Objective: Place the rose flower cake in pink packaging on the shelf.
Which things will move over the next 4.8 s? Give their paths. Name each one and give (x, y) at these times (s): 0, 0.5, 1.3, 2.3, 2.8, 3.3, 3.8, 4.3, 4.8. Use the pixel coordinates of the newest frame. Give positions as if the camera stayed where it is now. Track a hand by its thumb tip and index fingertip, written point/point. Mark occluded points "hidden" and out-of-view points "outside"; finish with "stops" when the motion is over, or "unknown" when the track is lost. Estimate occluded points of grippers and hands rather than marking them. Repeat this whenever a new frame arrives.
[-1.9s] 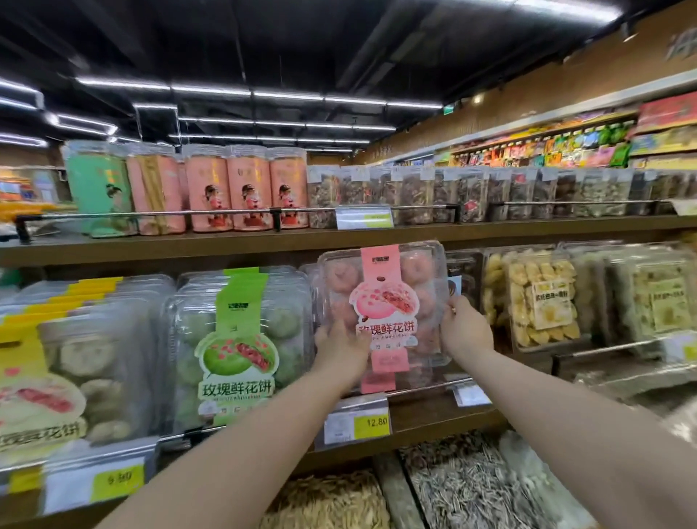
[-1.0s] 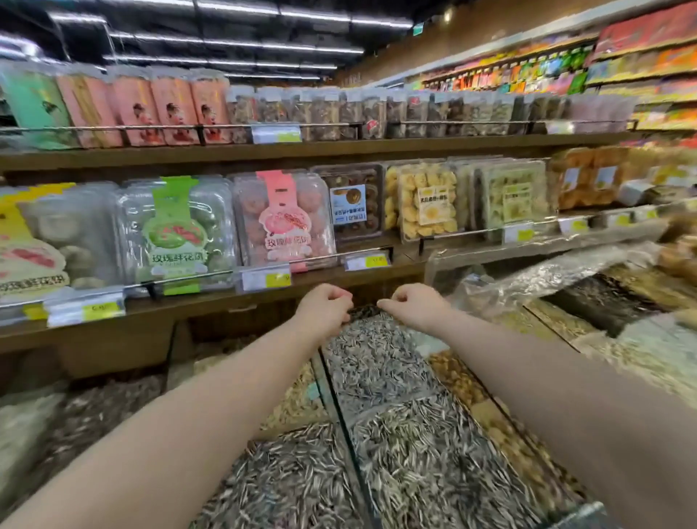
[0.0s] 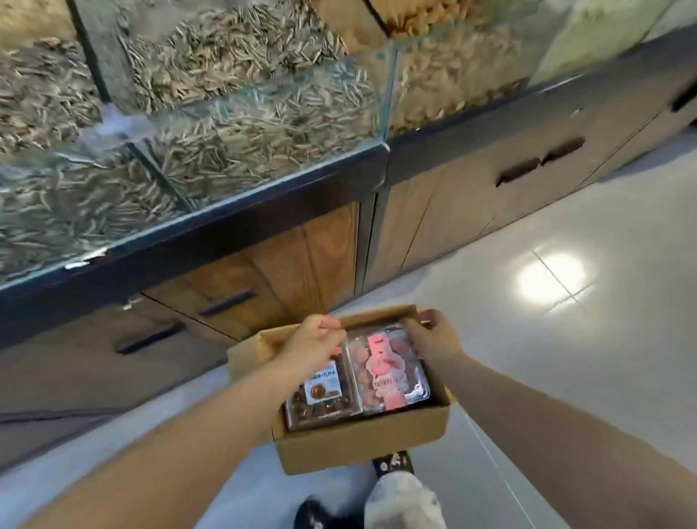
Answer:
pink rose flower cake box: (386, 369) (386, 369) (373, 365) (33, 369) hidden hidden hidden outside outside
left hand: (344, 331)/(341, 326) (361, 391)/(359, 392) (361, 365)/(349, 370) outside unknown
right hand: (399, 321)/(408, 323) (401, 368)/(407, 376) (396, 382)/(404, 388) (253, 339)/(256, 378) unknown

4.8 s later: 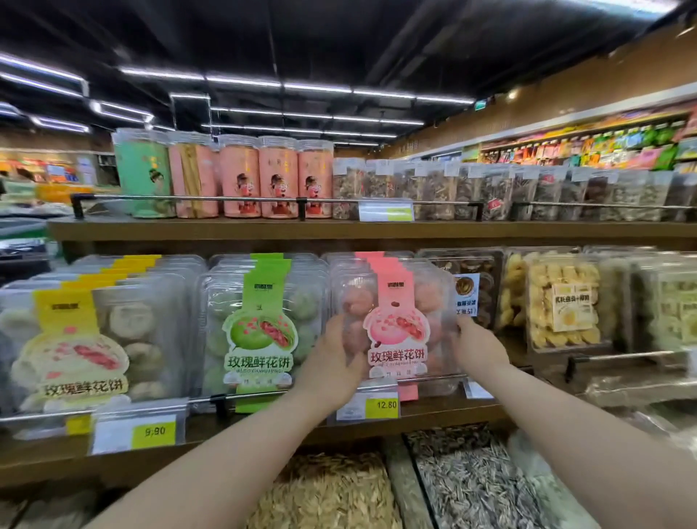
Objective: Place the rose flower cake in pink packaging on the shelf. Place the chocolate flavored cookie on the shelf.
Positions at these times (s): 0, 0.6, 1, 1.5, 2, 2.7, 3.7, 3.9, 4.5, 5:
left hand: (364, 351)/(348, 317) (397, 402)/(396, 385) outside unknown
right hand: (453, 328)/(453, 327) (476, 413)/(472, 396) outside unknown

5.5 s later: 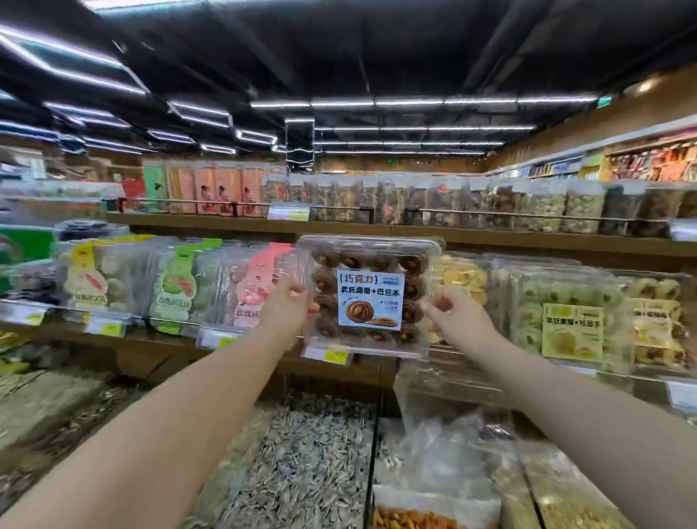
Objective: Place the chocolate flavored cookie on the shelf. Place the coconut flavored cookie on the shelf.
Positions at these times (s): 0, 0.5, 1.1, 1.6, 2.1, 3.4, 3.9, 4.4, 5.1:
chocolate cookie box with blue label: (368, 297) (360, 295) (359, 298) (356, 295) stops
left hand: (303, 293)/(306, 289) (316, 289)/(310, 286) (337, 320)/(331, 309) (342, 311)/(336, 293) (314, 373)/(318, 359) outside outside outside unknown
right hand: (420, 301)/(430, 311) (397, 305)/(403, 309) (385, 310)/(400, 313) (377, 309)/(384, 308) (353, 383)/(374, 392) outside outside outside unknown

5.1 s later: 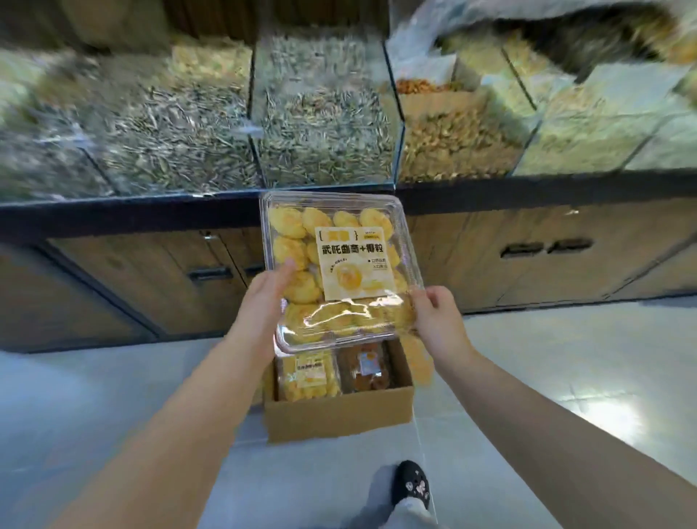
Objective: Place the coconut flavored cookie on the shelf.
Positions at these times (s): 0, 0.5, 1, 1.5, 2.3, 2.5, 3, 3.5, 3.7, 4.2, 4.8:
yellow coconut cookie box: (342, 267) (443, 83) outside outside outside outside outside outside stops
left hand: (290, 255)/(293, 267) (368, 29)/(350, 83) outside outside outside outside outside outside (332, 24)/(332, 21) (286, 269)/(279, 261) (298, 373)/(288, 371)
right hand: (415, 280)/(412, 296) (589, 94)/(553, 119) outside outside outside outside outside outside (366, 24)/(375, 20) (329, 251)/(324, 246) (334, 369)/(339, 361)

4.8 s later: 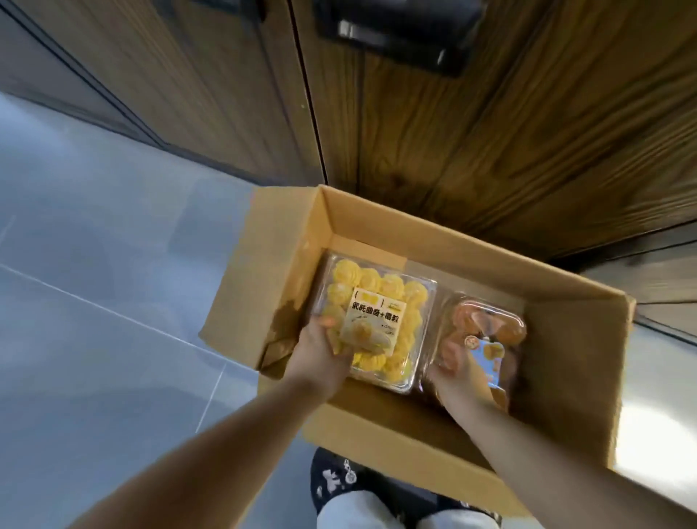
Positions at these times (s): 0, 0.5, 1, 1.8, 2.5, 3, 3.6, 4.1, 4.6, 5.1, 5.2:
yellow coconut cookie box: (370, 321) (373, 321) (443, 337) hidden hidden hidden hidden hidden hidden hidden hidden
left hand: (352, 344)/(335, 321) (339, 317)/(308, 299) (374, 307)/(349, 325) unknown
right hand: (425, 360)/(438, 342) (407, 331)/(420, 330) (486, 334)/(495, 344) unknown

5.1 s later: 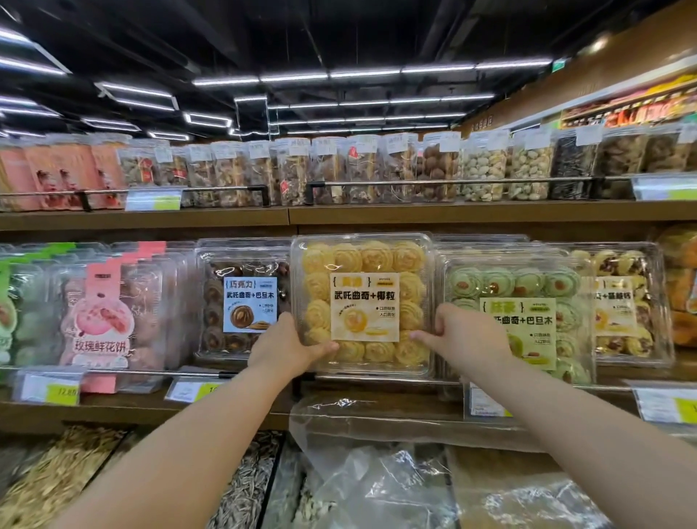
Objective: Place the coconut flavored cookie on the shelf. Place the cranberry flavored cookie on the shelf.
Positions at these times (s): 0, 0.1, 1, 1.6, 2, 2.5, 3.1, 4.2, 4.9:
yellow coconut cookie box: (364, 307) (365, 318) (358, 331) stops
left hand: (339, 345)/(301, 328) (344, 360)/(304, 340) outside unknown
right hand: (409, 328)/(441, 331) (409, 336)/(441, 337) outside unknown

